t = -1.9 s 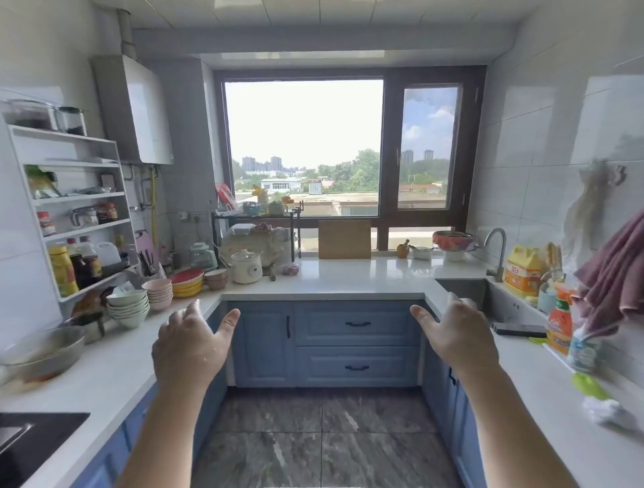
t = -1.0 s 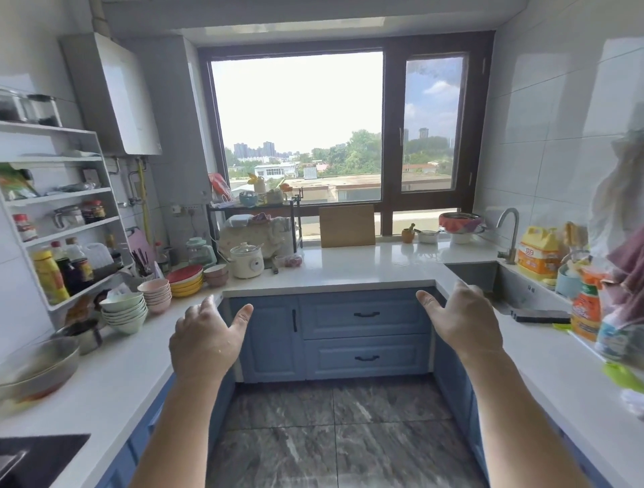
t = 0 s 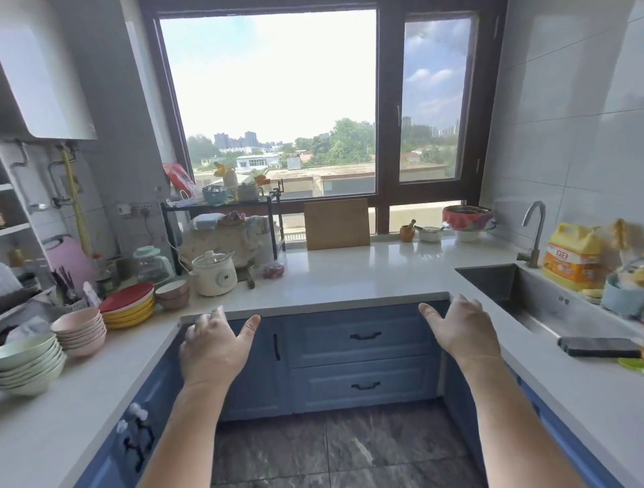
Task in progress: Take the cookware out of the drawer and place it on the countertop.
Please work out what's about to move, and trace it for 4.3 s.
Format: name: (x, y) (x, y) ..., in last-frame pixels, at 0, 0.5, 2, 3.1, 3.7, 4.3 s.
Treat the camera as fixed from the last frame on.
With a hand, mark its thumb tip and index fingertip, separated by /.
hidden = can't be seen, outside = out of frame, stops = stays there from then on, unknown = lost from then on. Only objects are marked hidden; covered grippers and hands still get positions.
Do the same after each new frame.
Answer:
blue drawer with wire rack: (364, 334) (364, 334) (361, 330) (367, 336) (370, 341) (377, 366)
left hand: (255, 312)/(215, 304) (295, 261)/(267, 258) (316, 303)/(302, 305) (322, 315)/(309, 311) (324, 330)/(306, 336) (328, 356)/(307, 360)
right hand: (424, 303)/(454, 303) (406, 255)/(425, 259) (361, 322)/(370, 327) (356, 344)/(367, 346) (387, 321)/(407, 320) (398, 344)/(421, 340)

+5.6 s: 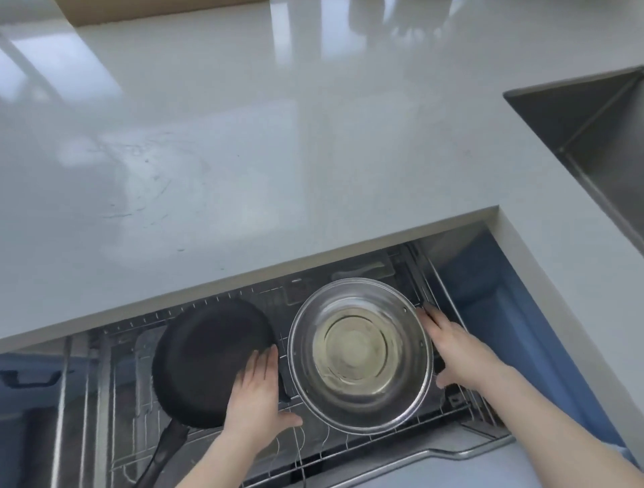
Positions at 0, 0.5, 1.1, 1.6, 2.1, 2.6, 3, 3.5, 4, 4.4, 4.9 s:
stainless steel two-handled pot: (360, 355) (357, 354) (352, 369) (413, 433) (430, 213) (375, 109) (372, 102) stops
black frying pan: (213, 361) (213, 361) (213, 361) (213, 361) (213, 361) (213, 361) (213, 361) (213, 361) (220, 362) (220, 360) (234, 372)
left hand: (306, 411)/(271, 339) (319, 406)/(278, 333) (284, 431)/(271, 321) outside/(299, 351) (329, 288)/(322, 141) (296, 151)/(297, 79) (273, 135)/(236, 45) (185, 423)/(141, 357) (204, 434)/(146, 375) (211, 425)/(149, 375) (200, 454)/(175, 373)
right hand: (440, 386)/(415, 305) (435, 364)/(408, 288) (441, 407)/(415, 295) outside/(501, 325) (575, 271)/(530, 124) (472, 129)/(445, 63) (462, 149)/(460, 61) (364, 399)/(349, 297) (281, 373)/(267, 302) (270, 369)/(241, 306) (290, 398)/(255, 335)

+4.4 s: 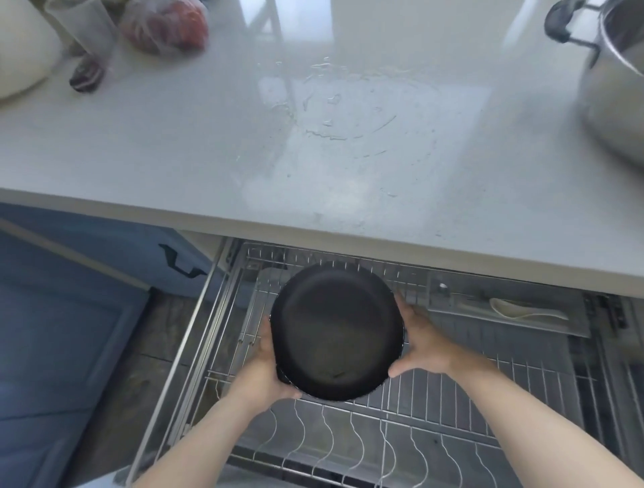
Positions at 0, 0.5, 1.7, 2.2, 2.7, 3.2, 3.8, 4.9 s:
blue drawer with wire rack: (392, 402) (392, 402) (392, 402) (392, 402) (392, 402) (392, 402) (397, 435) (410, 299)
black frying pan: (336, 332) (359, 353) (377, 178) (361, 121) (354, 101) stops
left hand: (307, 393)/(270, 311) (302, 423)/(304, 324) (258, 220)/(278, 72) (264, 135)/(292, 55) (269, 156)/(242, 53) outside outside (307, 245)/(227, 260)
right hand: (391, 371)/(388, 287) (423, 423)/(407, 328) (469, 270)/(495, 120) (419, 138)/(444, 72) (471, 207)/(580, 119) outside outside (539, 292)/outside

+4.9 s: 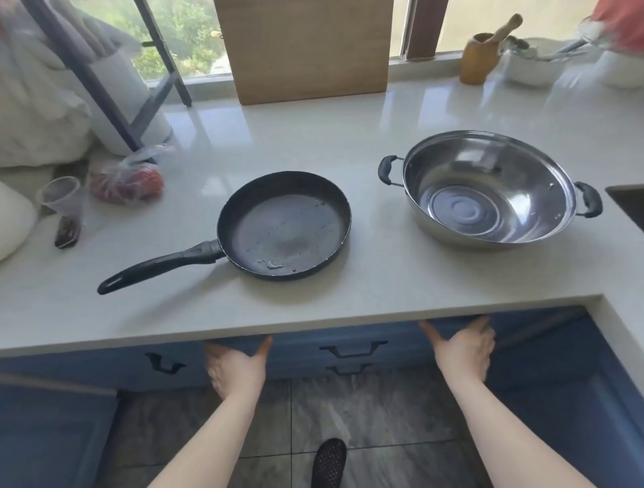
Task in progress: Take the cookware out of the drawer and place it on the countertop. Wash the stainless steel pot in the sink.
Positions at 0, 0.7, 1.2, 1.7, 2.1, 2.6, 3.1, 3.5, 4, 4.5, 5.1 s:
blue drawer with wire rack: (352, 344) (364, 361) (364, 361) hidden hidden hidden hidden hidden hidden hidden hidden
stainless steel two-handled pot: (488, 190) (488, 190) (488, 190) (488, 190) (482, 189) (607, 168) outside outside outside outside outside
left hand: (271, 329)/(211, 353) (343, 389)/(273, 355) (455, 285)/(380, 221) (426, 192)/(398, 137) (424, 201)/(424, 129) (530, 167)/(550, 93) outside (628, 283)/outside outside outside (627, 270)/outside
right hand: (422, 322)/(492, 317) (520, 393)/(612, 382) (628, 327)/outside (573, 216)/(595, 162) (560, 232)/(580, 145) outside outside outside outside outside outside

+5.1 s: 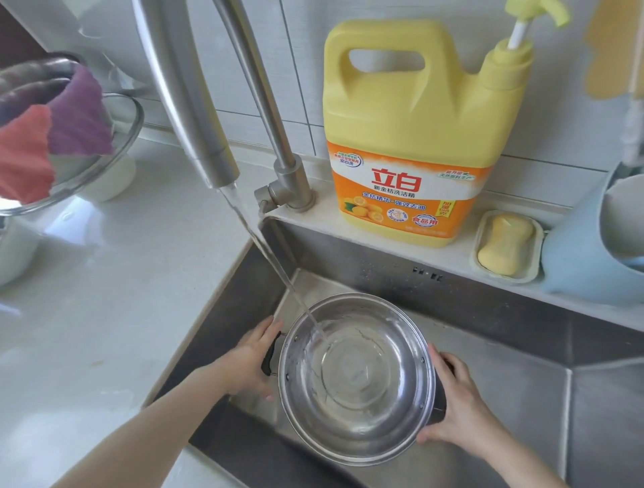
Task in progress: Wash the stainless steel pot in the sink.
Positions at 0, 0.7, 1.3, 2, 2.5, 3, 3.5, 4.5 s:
stainless steel two-handled pot: (356, 378) (353, 391) (330, 329) (328, 324) (514, 327) outside (377, 371) (343, 369)
left hand: (276, 400)/(278, 316) (272, 415)/(291, 310) (230, 406)/(223, 265) (225, 379)/(206, 238) (314, 337)/(236, 266) (362, 332)/(232, 187) (217, 379)/(287, 257) (177, 440)/(250, 280)
right hand: (412, 446)/(430, 340) (429, 455)/(426, 346) (442, 436)/(423, 236) (425, 437)/(463, 294) outside unknown

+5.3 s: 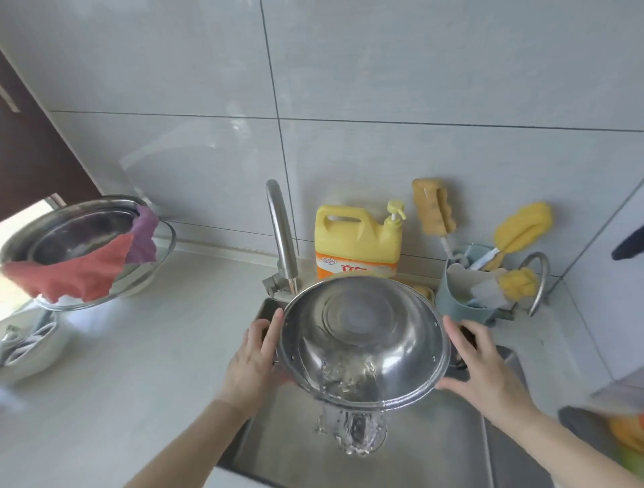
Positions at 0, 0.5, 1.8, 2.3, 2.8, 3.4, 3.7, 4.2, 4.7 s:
stainless steel two-handled pot: (363, 342) (435, 265) (288, 380) (347, 363) (315, 378) (376, 343) (381, 328) (298, 347) (318, 338)
left hand: (300, 385)/(275, 302) (311, 300)/(268, 261) (213, 370)/(241, 293) (278, 412)/(276, 322) (236, 396)/(265, 308) (306, 381)/(279, 317) (301, 364)/(276, 310) (241, 393)/(211, 346) (262, 390)/(237, 332)
right hand: (439, 396)/(443, 312) (539, 311)/(633, 275) (363, 429)/(356, 343) (421, 374)/(387, 285) (388, 427)/(379, 336) (460, 395)/(466, 321) (471, 385)/(486, 314) (380, 379)/(369, 306) (395, 374)/(384, 302)

